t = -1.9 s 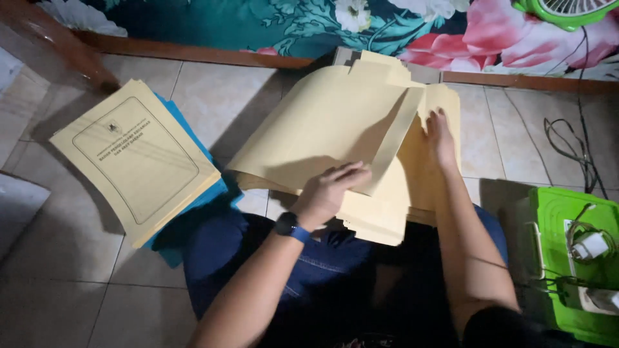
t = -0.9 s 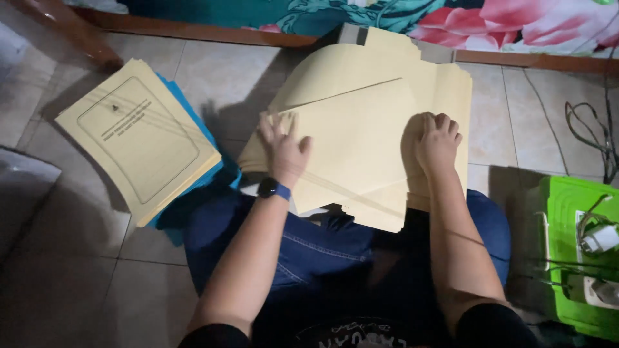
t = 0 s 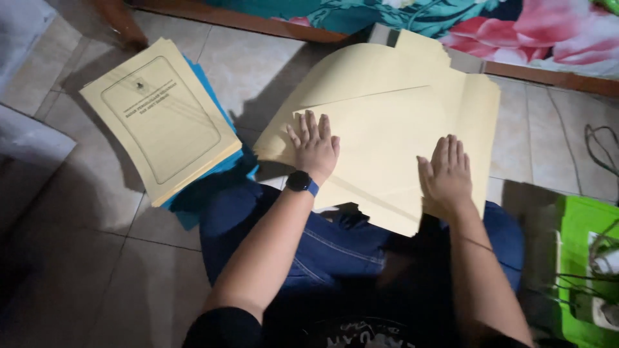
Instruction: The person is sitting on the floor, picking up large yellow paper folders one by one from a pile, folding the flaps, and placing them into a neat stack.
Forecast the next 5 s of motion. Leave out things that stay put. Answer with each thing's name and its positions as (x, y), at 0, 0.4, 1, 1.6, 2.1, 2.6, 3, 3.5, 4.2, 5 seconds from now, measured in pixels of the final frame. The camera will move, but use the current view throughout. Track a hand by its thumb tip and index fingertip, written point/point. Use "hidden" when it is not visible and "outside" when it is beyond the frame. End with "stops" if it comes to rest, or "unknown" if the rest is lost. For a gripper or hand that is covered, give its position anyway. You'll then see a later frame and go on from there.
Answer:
yellow paper folder: (366, 148) (369, 139) (345, 39) (146, 136) (144, 127) (164, 117) stops
yellow paper folder: (368, 70) (368, 70) (368, 70) (368, 70) (368, 70) (390, 122) (405, 119) (408, 118) (383, 115) (358, 118)
left hand: (340, 143)/(328, 119) (337, 196)/(354, 165) (257, 123)/(270, 135) (121, 190)/(119, 190) (146, 167)/(122, 160) (363, 191)/(362, 171) (369, 174)/(367, 171) (383, 165)/(385, 134) (377, 178)/(390, 172) (373, 193)/(403, 179)
right hand: (421, 154)/(443, 137) (425, 157)/(450, 143) (369, 130)/(367, 112) (207, 158)/(207, 132) (253, 166)/(255, 134) (374, 212)/(383, 173) (396, 186)/(398, 172) (397, 178)/(394, 162) (446, 160)/(450, 141) (428, 93)/(439, 76)

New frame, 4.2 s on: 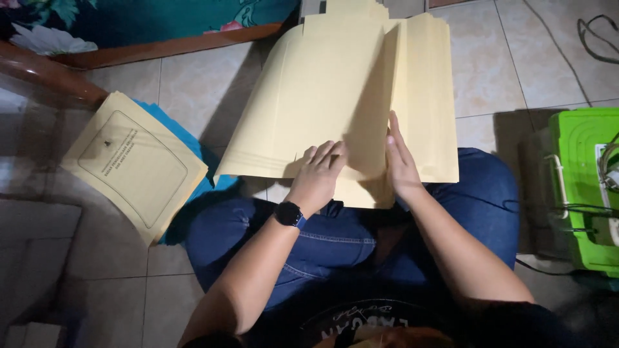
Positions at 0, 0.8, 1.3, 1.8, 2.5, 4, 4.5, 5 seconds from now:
yellow paper folder: (324, 106) (312, 114) (308, 109) (334, 104) (323, 134) (122, 184) (128, 188) (129, 178)
left hand: (332, 171)/(343, 161) (336, 186)/(360, 164) (311, 164)/(334, 145) (234, 132)/(234, 132) (265, 138)/(256, 122) (101, 257)/(90, 252) (118, 258)/(109, 256) outside/(196, 276)
right hand: (390, 135)/(391, 113) (368, 67)/(376, 46) (430, 90)/(436, 70) (411, 94)/(415, 87) (287, 135)/(281, 107) (175, 186)/(170, 167) (159, 208)/(169, 177) (345, 142)/(348, 113)

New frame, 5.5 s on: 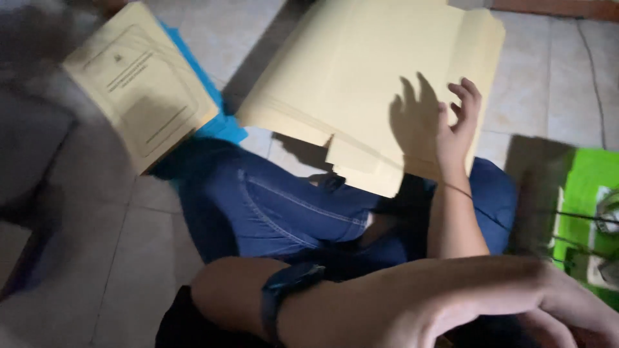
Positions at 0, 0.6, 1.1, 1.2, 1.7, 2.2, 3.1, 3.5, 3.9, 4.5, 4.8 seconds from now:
yellow paper folder: (377, 82) (377, 82) (377, 79) (378, 72) (379, 71) (371, 62) (343, 66) (345, 65) (381, 70) (353, 86) (353, 97)
left hand: (460, 255)/(472, 204) (346, 175)/(354, 134) (347, 144)/(347, 140) (347, 127)/(349, 123) (363, 135)/(365, 116) (355, 127)/(361, 121) (354, 143)/(383, 132) (365, 139)/(380, 129) (316, 120)/(322, 115) (269, 68)/(258, 55) (309, 89)/(296, 67)
right hand: (442, 102)/(447, 86) (427, 109)/(425, 99) (416, 112)/(415, 103) (414, 113)/(411, 103) (382, 142)/(379, 116) (472, 94)/(469, 87) (405, 84)/(418, 61) (414, 47)/(428, 27) (489, 96)/(512, 62) (436, 78)/(448, 67) (395, 94)/(401, 71)

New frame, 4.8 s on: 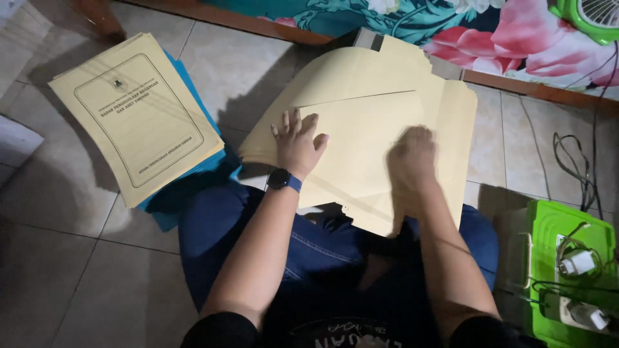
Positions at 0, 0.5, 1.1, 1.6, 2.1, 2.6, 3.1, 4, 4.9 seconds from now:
yellow paper folder: (358, 145) (356, 147) (370, 126) (289, 54) (162, 129) (140, 127) (136, 117) stops
yellow paper folder: (363, 72) (363, 72) (363, 72) (363, 72) (363, 72) (363, 72) (382, 132) (389, 130) (351, 117)
left hand: (328, 136)/(317, 115) (320, 131)/(313, 110) (335, 174)/(335, 174) (148, 143)/(135, 122) (122, 195)/(116, 198) (158, 144)/(128, 132) (355, 212)/(361, 180) (377, 186)/(400, 157) (353, 181)/(385, 177)
right hand: (402, 148)/(407, 129) (391, 114)/(407, 95) (446, 161)/(456, 154) (275, 119)/(276, 101) (186, 144)/(182, 124) (287, 152)/(282, 128) (378, 218)/(383, 176) (392, 183)/(392, 171) (388, 167)/(401, 138)

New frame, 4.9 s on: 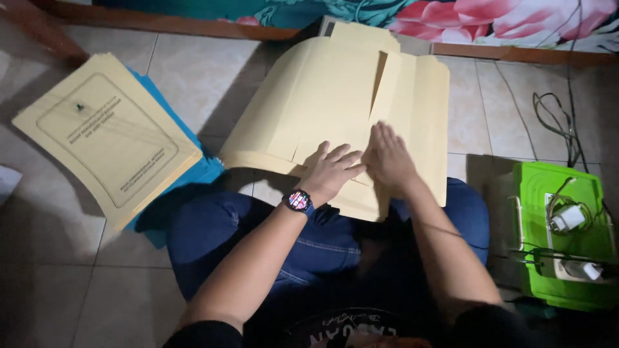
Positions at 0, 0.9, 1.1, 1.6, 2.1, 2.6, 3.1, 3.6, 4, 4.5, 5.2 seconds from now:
yellow paper folder: (324, 111) (346, 114) (377, 139) (340, 124) (335, 139) (330, 141) (334, 130) (331, 24) (111, 123) (89, 157) (106, 141)
left hand: (331, 175)/(362, 167) (342, 170)/(354, 165) (328, 167)/(327, 170) (269, 109)/(257, 107) (297, 135)/(286, 105) (294, 134)/(289, 115) (306, 182)/(307, 149) (239, 141)/(243, 143) (60, 197)/(41, 186) (93, 214)/(89, 220) (314, 181)/(318, 152)
right hand: (366, 156)/(375, 125) (468, 110)/(462, 95) (467, 113)/(464, 103) (416, 116)/(429, 105) (359, 138)/(365, 116) (361, 103)/(372, 81) (380, 144)/(397, 125) (356, 127)/(376, 103) (180, 143)/(180, 116) (155, 169)/(156, 146) (343, 214)/(346, 172)

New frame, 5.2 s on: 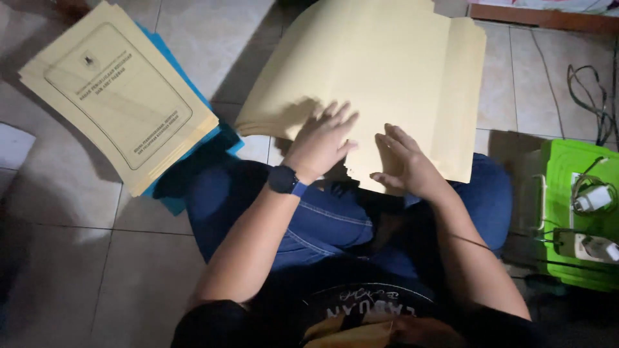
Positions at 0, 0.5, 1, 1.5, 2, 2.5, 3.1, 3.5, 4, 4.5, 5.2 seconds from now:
yellow paper folder: (372, 87) (380, 84) (383, 85) (383, 81) (373, 69) (341, 72) (346, 73) (386, 100) (372, 66) (359, 98) (352, 94)
left hand: (348, 143)/(354, 112) (352, 169)/(357, 114) (367, 142)/(376, 119) (366, 132)/(376, 118) (365, 122)/(384, 109) (344, 149)/(382, 138) (367, 141)/(390, 128) (334, 139)/(342, 135) (284, 58)/(276, 49) (317, 84)/(303, 62) (327, 118)/(315, 81)
right hand: (374, 181)/(380, 136) (384, 172)/(394, 132) (397, 146)/(409, 116) (402, 142)/(397, 124) (468, 129)/(495, 111) (385, 134)/(386, 109) (423, 37)/(434, 22) (489, 85)/(495, 62) (468, 72)/(465, 69) (398, 97)/(397, 75) (413, 105)/(432, 84)

